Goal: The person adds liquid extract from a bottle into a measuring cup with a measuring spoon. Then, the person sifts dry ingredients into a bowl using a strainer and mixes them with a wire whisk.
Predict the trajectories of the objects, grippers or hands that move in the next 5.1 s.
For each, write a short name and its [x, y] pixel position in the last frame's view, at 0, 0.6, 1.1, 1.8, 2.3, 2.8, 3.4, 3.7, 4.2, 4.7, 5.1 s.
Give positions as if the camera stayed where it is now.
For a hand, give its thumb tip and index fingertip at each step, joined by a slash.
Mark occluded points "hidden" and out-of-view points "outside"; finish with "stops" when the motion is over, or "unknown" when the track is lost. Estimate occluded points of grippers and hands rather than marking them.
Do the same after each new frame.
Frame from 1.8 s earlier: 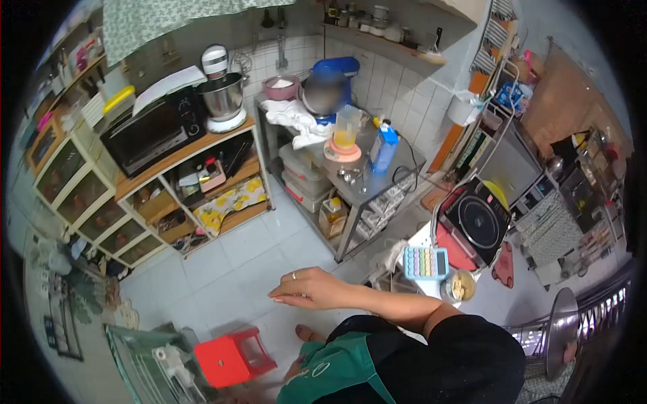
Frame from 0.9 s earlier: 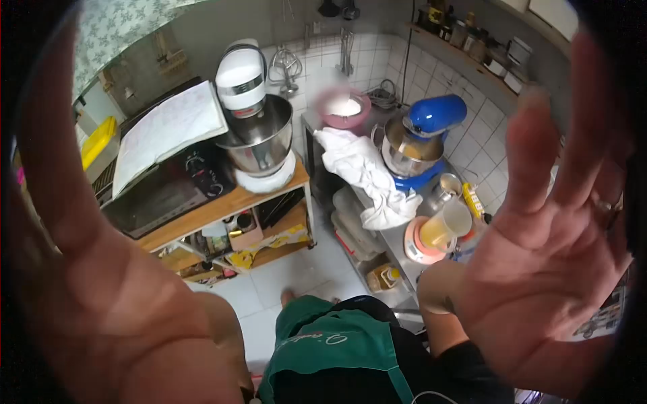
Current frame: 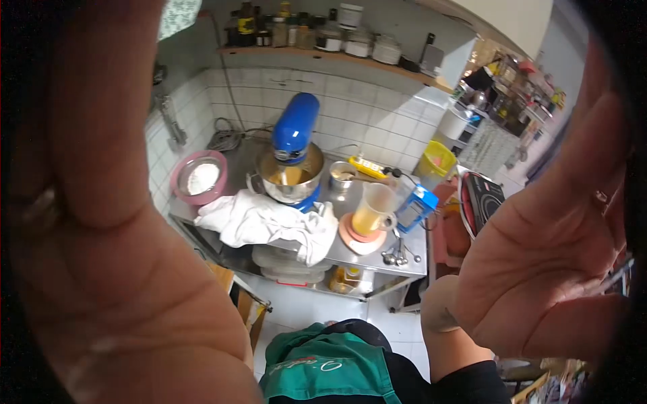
dark glass extract bottle: [233, 30] [233, 30] [233, 30] [233, 30] [233, 30] [233, 30] [186, 42] [185, 43] [309, 200] [371, 258] [385, 266]
small black bottle cap: hidden hidden hidden hidden [235, 13] [235, 13] [257, 58] [276, 96] [323, 190] [388, 237] [405, 245]
left hand: [225, 294]/[101, 67] [201, 222]/[207, 165] [237, 185]/[231, 177] [285, 110]/[285, 126] [293, 107]/[283, 120] [230, 35]/[222, 28] [222, 41]/[214, 38] [199, 44]/[180, 43] [328, 209]/[290, 185] [379, 267]/[360, 241] [393, 280]/[378, 247]

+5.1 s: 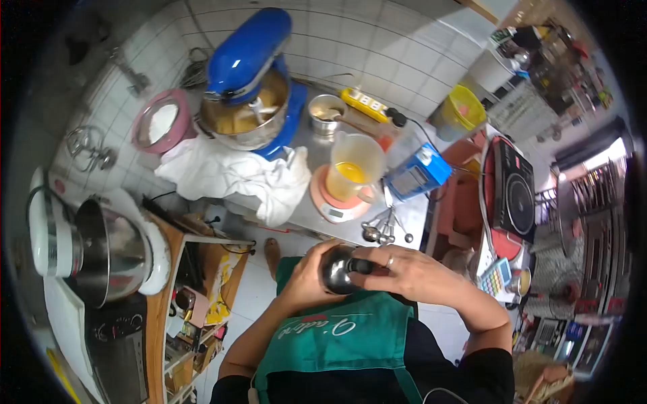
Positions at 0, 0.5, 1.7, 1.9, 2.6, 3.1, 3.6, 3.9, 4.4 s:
dark glass extract bottle: [340, 270] [349, 262] [290, 238] [289, 237] [301, 176] [307, 200] [288, 216] [285, 222] [280, 224]
small black bottle cap: [361, 267] [374, 253] hidden hidden hidden [403, 224] [406, 214] [408, 208] [408, 208]
set of metal measuring spoons: [379, 228] [379, 228] [379, 228] [379, 228] [379, 228] [379, 228] [379, 228] [380, 230] [388, 208]
left hand: [349, 291]/[335, 240] [351, 283]/[343, 235] [313, 258]/[276, 213] [313, 256]/[274, 212] [320, 197]/[287, 148] [321, 220]/[294, 172] [306, 235]/[274, 192] [302, 239]/[270, 198] [300, 242]/[266, 202]
right hand: [381, 282]/[360, 276] [382, 270]/[382, 256] [347, 244]/[349, 215] [351, 236]/[348, 214] [359, 273]/[358, 256] [397, 230]/[406, 220] [393, 218]/[392, 213] [386, 217]/[381, 214] [413, 211]/[415, 208]

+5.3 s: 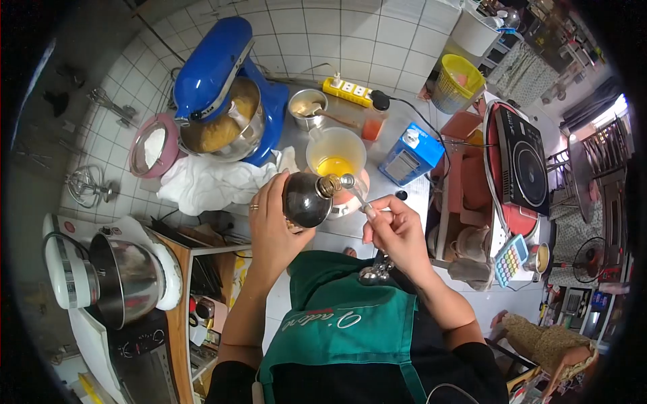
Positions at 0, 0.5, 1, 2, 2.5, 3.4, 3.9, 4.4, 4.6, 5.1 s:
dark glass extract bottle: [307, 198] [306, 191] [298, 184] [302, 177] [300, 175] [300, 175] [299, 176] [299, 176] [299, 176] [293, 174]
set of metal measuring spoons: [376, 252] [367, 185] [396, 233] [374, 227] [376, 229] [376, 232] [375, 233] [375, 236] [374, 236] [378, 230]
left hand: [309, 221]/[286, 173] [302, 214]/[289, 162] [298, 209]/[278, 158] [298, 201]/[287, 151] [296, 203]/[287, 150] [293, 200]/[288, 149] [293, 200]/[286, 149] [293, 201]/[287, 149] [293, 200]/[286, 149] [305, 199]/[277, 152]
right hand: [372, 211]/[367, 212] [378, 190]/[377, 189] [379, 181]/[374, 183] [353, 185]/[350, 188] [352, 184]/[349, 190] [350, 183]/[348, 189] [349, 184]/[346, 189] [350, 184]/[348, 190] [349, 185]/[347, 191] [357, 174]/[355, 181]

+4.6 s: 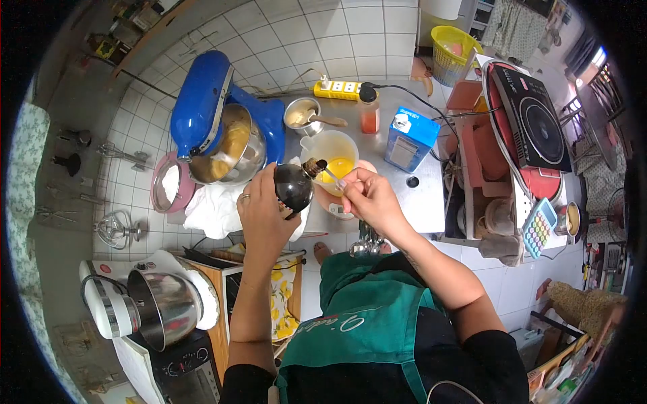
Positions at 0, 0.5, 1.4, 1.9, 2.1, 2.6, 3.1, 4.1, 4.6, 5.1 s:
dark glass extract bottle: [292, 187] [288, 186] [278, 227] [291, 223] [290, 219] [289, 188] [289, 184] stops
set of metal measuring spoons: [366, 232] [378, 223] [384, 194] [403, 211] [407, 219] [355, 227] [357, 227] [356, 230] stops
left hand: [293, 210]/[273, 165] [305, 207]/[269, 169] [306, 237]/[259, 212] [313, 236]/[269, 206] [313, 232]/[271, 200] [298, 211]/[263, 172] [291, 206]/[267, 166] stops
right hand: [342, 185]/[341, 191] [348, 173]/[349, 180] [368, 164]/[371, 160] [392, 172]/[390, 178] [398, 181]/[396, 186] [337, 184]/[336, 190] stops

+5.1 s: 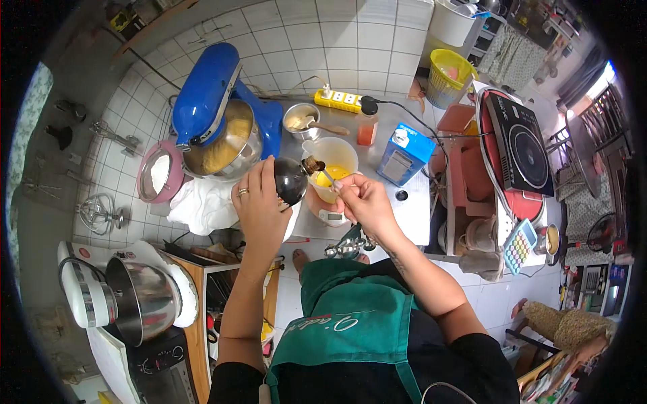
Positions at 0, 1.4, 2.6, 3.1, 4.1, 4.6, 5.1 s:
dark glass extract bottle: [289, 180] [258, 249] [316, 250] [233, 215] [140, 90] [81, 55] [130, 33]
small black bottle cap: [401, 196] hidden [321, 235] [231, 187] [138, 51] [66, 53] hidden
set of metal measuring spoons: [351, 238] [390, 210] [384, 210] stops
left hand: [284, 206]/[271, 160] [284, 257]/[242, 238] [335, 271]/[299, 228] [256, 242]/[220, 187] [146, 117]/[134, 69] [96, 44]/[76, 66] [130, 36]/[117, 43]
right hand: [338, 186]/[335, 191] [388, 174]/[389, 178] [328, 247]/[333, 230] [226, 193]/[240, 173] [194, 47]/[220, 77] [266, 124]/[291, 130] [277, 185]/[293, 170]

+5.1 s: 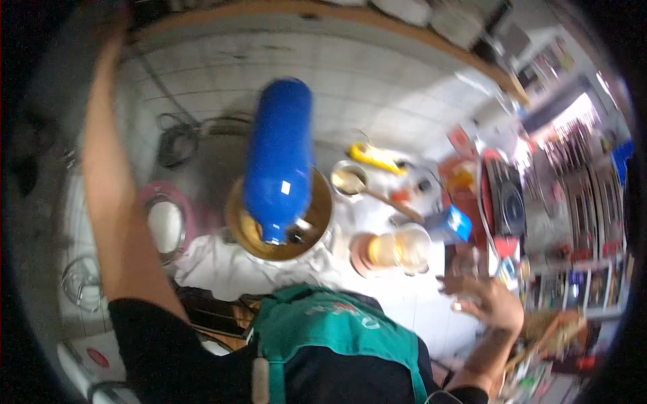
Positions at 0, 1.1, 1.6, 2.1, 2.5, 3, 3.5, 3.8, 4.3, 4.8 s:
clear plastic measuring cup: [401, 249] [401, 249] [398, 248] [413, 274] [453, 270] [437, 250] [454, 263] [454, 263] [454, 263] hidden
blue stand mixer: [280, 162] [280, 162] [280, 162] [280, 162] [280, 162] [280, 162] [280, 162] [278, 157] [280, 136] [283, 103]
left hand: [144, 17]/[118, 23] [260, 121]/[271, 138] [222, 96]/[236, 108] [231, 90]/[247, 96] [200, 99]/[223, 86] [259, 302]/[263, 275] [211, 261]/[208, 246] [221, 230]/[223, 224] [212, 238]/[214, 230] [167, 248]/[173, 245]
right hand: [452, 307]/[453, 291] [440, 288]/[440, 277] [436, 270]/[432, 264] [444, 287]/[436, 279] [476, 284]/[470, 278] [468, 256]/[462, 254] [434, 253]/[435, 240] [281, 233]/[261, 223] [282, 167]/[261, 139] [274, 105]/[280, 72]

